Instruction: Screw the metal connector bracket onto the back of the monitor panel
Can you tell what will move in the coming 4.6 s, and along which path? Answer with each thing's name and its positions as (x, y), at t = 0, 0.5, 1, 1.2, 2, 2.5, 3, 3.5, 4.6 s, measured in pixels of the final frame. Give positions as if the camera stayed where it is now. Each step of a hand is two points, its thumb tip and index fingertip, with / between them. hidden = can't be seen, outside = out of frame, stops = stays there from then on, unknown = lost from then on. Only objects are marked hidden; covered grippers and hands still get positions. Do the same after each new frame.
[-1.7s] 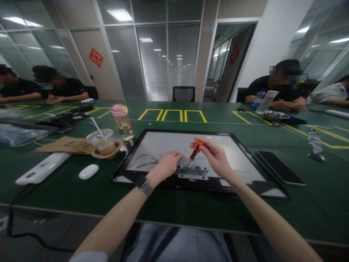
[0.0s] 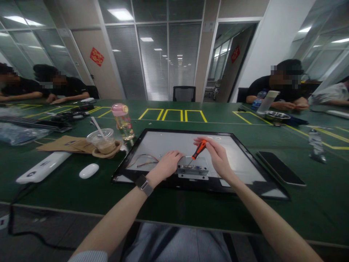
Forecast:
right hand: (205, 142)/(197, 140) (205, 144)/(196, 141) (204, 145)/(198, 150) (202, 146)/(198, 149) (205, 144)/(199, 144) (205, 144)/(199, 143) (204, 145)/(198, 143) (204, 145)/(197, 143) (201, 148)/(194, 143)

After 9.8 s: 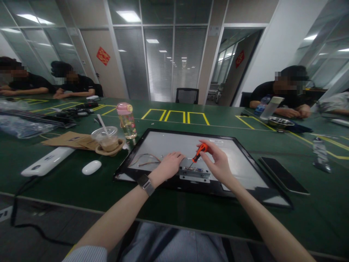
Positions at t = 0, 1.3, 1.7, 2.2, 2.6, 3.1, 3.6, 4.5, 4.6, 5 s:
left hand: (178, 161)/(185, 158) (183, 167)/(184, 158) (180, 173)/(184, 157) stops
right hand: (201, 152)/(199, 142) (203, 151)/(200, 143) (203, 151)/(200, 143) (205, 153)/(199, 143) (204, 154)/(199, 149) (208, 151)/(200, 147) (206, 152)/(202, 151) (209, 152)/(202, 149) stops

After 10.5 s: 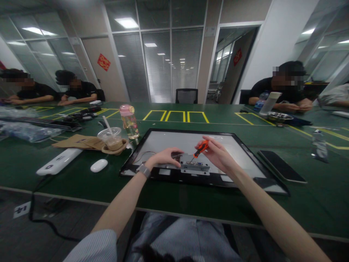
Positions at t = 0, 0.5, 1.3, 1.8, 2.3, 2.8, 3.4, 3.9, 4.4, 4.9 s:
right hand: (209, 142)/(204, 139) (208, 142)/(203, 136) (208, 142)/(204, 140) (208, 142)/(204, 139) (208, 143)/(204, 139) (209, 142)/(203, 139) (209, 142)/(203, 139) (207, 144)/(202, 139) (207, 144)/(202, 138) (202, 147)/(198, 144)

